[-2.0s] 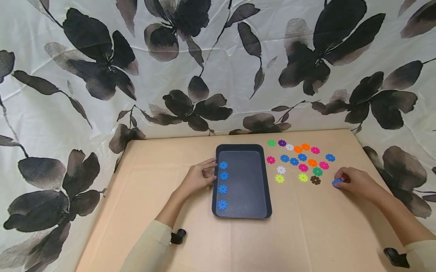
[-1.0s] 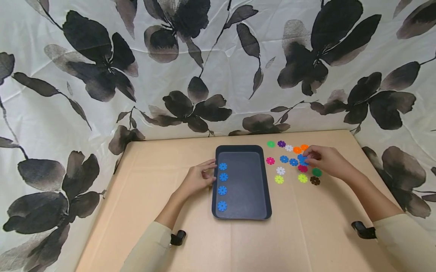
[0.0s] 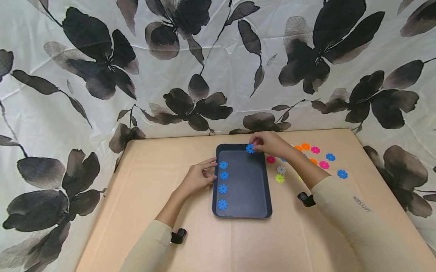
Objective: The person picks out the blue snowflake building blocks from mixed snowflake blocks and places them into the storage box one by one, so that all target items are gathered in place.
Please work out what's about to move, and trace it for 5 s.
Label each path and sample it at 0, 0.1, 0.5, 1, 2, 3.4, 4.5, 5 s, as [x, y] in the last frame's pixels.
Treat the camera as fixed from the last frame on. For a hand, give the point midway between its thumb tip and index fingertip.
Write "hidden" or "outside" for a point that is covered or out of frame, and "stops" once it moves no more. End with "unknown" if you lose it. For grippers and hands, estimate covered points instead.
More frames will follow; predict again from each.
blue snowflake block: [251, 149] [246, 149] [233, 153] [227, 156] stops
right hand: [251, 147] [246, 148] [234, 151] [228, 155] [227, 153] [256, 143] [330, 157] [341, 168]

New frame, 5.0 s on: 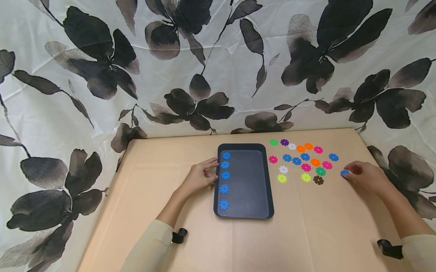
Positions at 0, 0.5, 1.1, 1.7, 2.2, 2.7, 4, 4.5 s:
blue snowflake block: [345, 173] [347, 174] [344, 173] [328, 164] [300, 160] [267, 164] [240, 202] [241, 205]
right hand: [346, 172] [348, 175] [345, 173] [329, 164] [301, 160] [266, 163] [237, 201] [238, 205]

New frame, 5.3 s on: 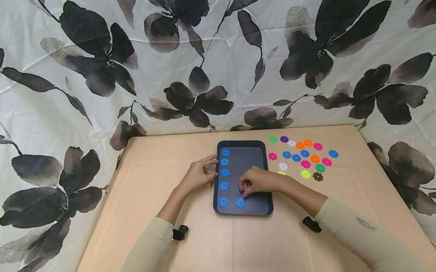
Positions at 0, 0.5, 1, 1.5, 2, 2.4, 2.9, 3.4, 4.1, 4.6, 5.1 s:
blue snowflake block: [286, 154] [286, 154] [286, 154] [286, 154] [286, 150] [287, 149] [288, 152] [281, 162] [258, 166] [241, 178] [237, 187]
right hand: [241, 196] [254, 177] [277, 159] [283, 151] [283, 152] [284, 154] [284, 155] [279, 162] [255, 166] [238, 179] [234, 186]

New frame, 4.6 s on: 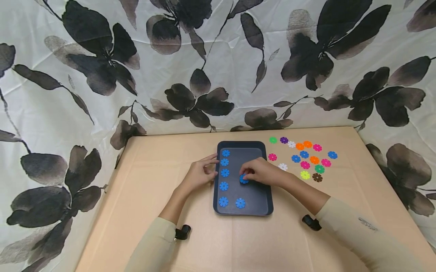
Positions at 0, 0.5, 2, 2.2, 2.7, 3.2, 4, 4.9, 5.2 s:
blue snowflake block: [244, 179] [239, 187] stops
blue snowflake block: [296, 159] [296, 159] [296, 159] [296, 159] [296, 159] [296, 159] [297, 157] [295, 155] [287, 152]
right hand: [241, 179] [236, 187] [247, 174] [256, 168] [283, 157] [292, 158] [294, 159] [293, 155] [286, 152]

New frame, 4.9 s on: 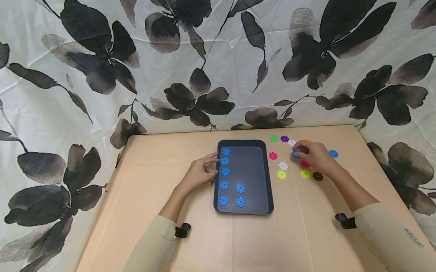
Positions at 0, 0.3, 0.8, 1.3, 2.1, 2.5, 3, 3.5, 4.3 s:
blue snowflake block: [296, 154] [288, 152] [267, 152] [250, 162] [240, 173] stops
right hand: [294, 154] [287, 151] [266, 153] [248, 161] [237, 172] [238, 173] [239, 173] [239, 173] [253, 159]

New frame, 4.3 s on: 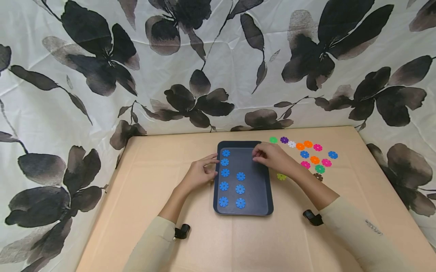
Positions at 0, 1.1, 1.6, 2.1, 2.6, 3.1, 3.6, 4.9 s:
blue snowflake block: [305, 154] [305, 154] [304, 154] [305, 154] [304, 153] [289, 149] [264, 147] [242, 159]
right hand: [253, 159] [303, 154] [303, 155] [304, 155] [301, 154] [286, 147] [262, 145] [240, 158]

